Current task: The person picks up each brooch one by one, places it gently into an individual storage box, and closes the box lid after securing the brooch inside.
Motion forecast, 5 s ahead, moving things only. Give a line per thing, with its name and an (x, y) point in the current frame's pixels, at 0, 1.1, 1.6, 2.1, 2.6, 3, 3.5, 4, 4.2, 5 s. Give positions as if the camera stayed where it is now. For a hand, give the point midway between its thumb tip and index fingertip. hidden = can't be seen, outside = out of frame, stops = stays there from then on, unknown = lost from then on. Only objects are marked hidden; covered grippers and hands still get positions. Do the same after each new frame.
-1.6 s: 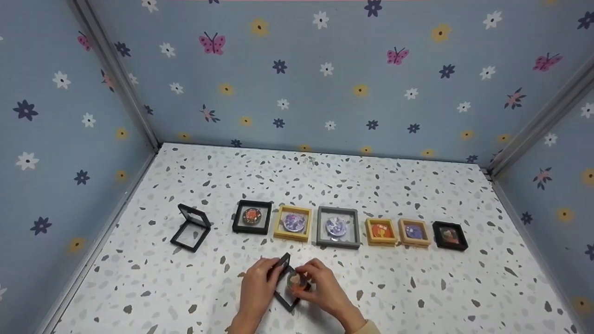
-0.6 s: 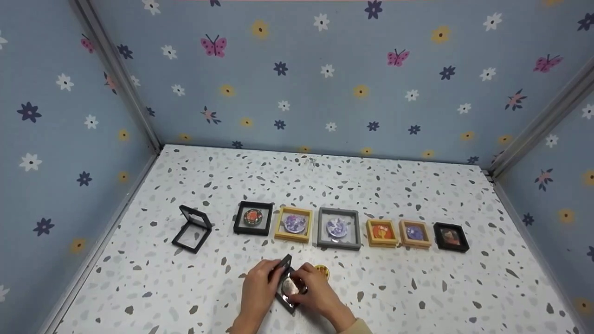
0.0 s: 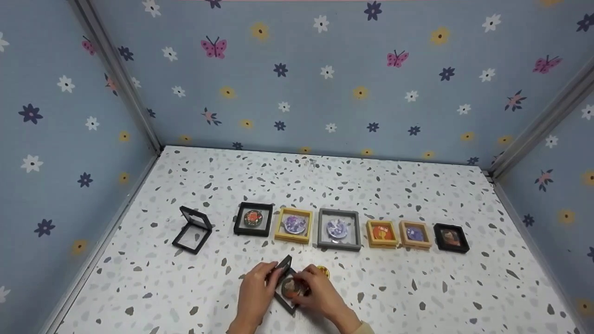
black box with clear lid: (287, 286) (293, 290) (293, 288) (288, 289) (288, 288) (289, 288) (286, 288) (276, 285) (274, 285) (261, 282)
round orange and dark brooch: (292, 287) (291, 290) (291, 288) (288, 289) (288, 288) (289, 288) (286, 287) (275, 284) (274, 284) (262, 280)
left hand: (274, 262) (281, 273) (291, 287) (295, 296) (295, 298) (293, 298) (289, 298) (276, 293) (272, 292) (256, 294)
right hand: (283, 283) (298, 287) (299, 286) (297, 286) (299, 285) (304, 281) (303, 281) (314, 271) (312, 272) (315, 279)

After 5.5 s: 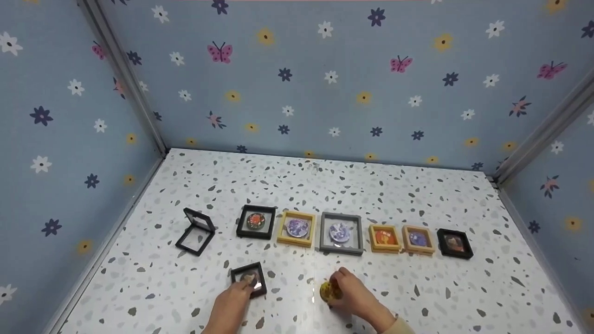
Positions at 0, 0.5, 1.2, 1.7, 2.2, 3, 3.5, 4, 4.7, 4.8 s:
black box with clear lid: (248, 280) (233, 272) (221, 257) (220, 244) (219, 234) (220, 219) stops
round orange and dark brooch: (249, 278) (234, 271) (222, 256) (220, 244) (219, 233) (221, 218) stops
round yellow brooch: (329, 291) (335, 298) (348, 302) (351, 306) (355, 307) stops
black box with clear lid: (196, 233) (196, 233) (196, 233) (192, 229) (189, 226) stops
left hand: (243, 289) (226, 281) (213, 261) (209, 245) (206, 237) (209, 223) (210, 217) (197, 210) (176, 202) (175, 202)
right hand: (322, 289) (328, 295) (338, 301) (342, 304) (345, 305) stops

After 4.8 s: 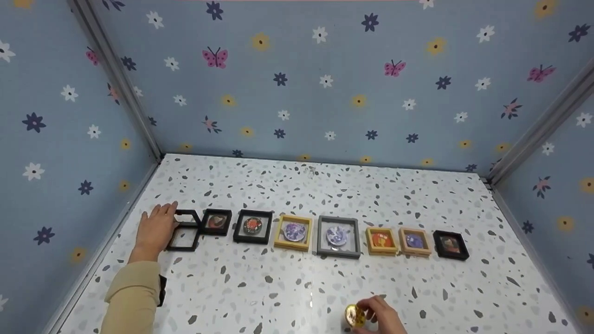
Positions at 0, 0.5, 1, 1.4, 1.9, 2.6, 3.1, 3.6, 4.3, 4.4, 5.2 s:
round yellow brooch: (355, 315) (356, 316) (356, 316) (357, 317) (356, 316) (355, 314) (354, 313) (352, 309) (345, 304) (344, 303) (335, 295)
black box with clear lid: (184, 231) (183, 234) (178, 239) (183, 245) (197, 254) (223, 268) (246, 278) (267, 285) (287, 291) (290, 292) (307, 295)
left hand: (170, 208) (159, 214) (153, 226) (159, 233) (173, 246) (203, 261) (227, 270) (247, 278) (268, 281) (271, 282) (288, 285)
right hand: (346, 310) (347, 310) (347, 310) (347, 310) (347, 310) (346, 311) (344, 310) (341, 306) (336, 301) (335, 299) (327, 292)

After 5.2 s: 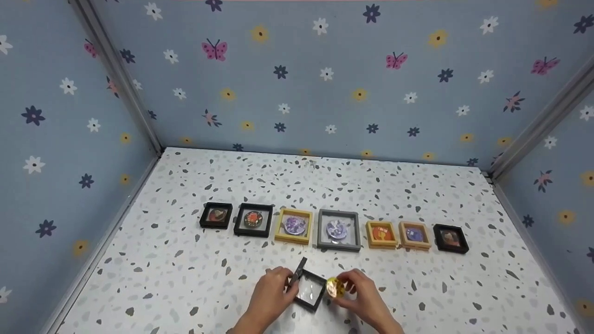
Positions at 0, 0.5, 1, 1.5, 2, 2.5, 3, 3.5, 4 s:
round yellow brooch: (335, 288) (323, 284) (315, 284) stops
left hand: (289, 277) (292, 276) (294, 277) (294, 277) (294, 277) (294, 278) (295, 279) (301, 286) (313, 296)
right hand: (327, 285) (316, 281) (307, 281) (305, 282) (304, 284) (307, 283) (319, 284) stops

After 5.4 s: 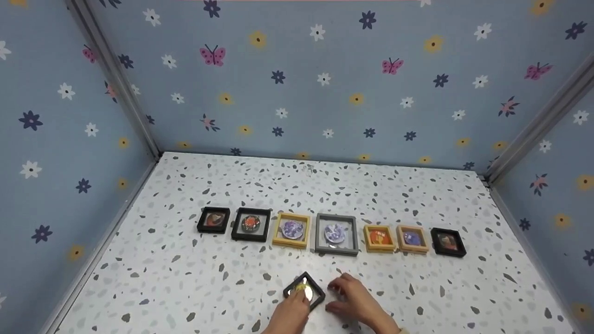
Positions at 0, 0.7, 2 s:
round yellow brooch: (303, 291) (283, 288) (212, 266)
black box with clear lid: (304, 292) (283, 288) (213, 267)
left hand: (297, 301) (263, 293) (189, 272)
right hand: (321, 293) (337, 297) (377, 290)

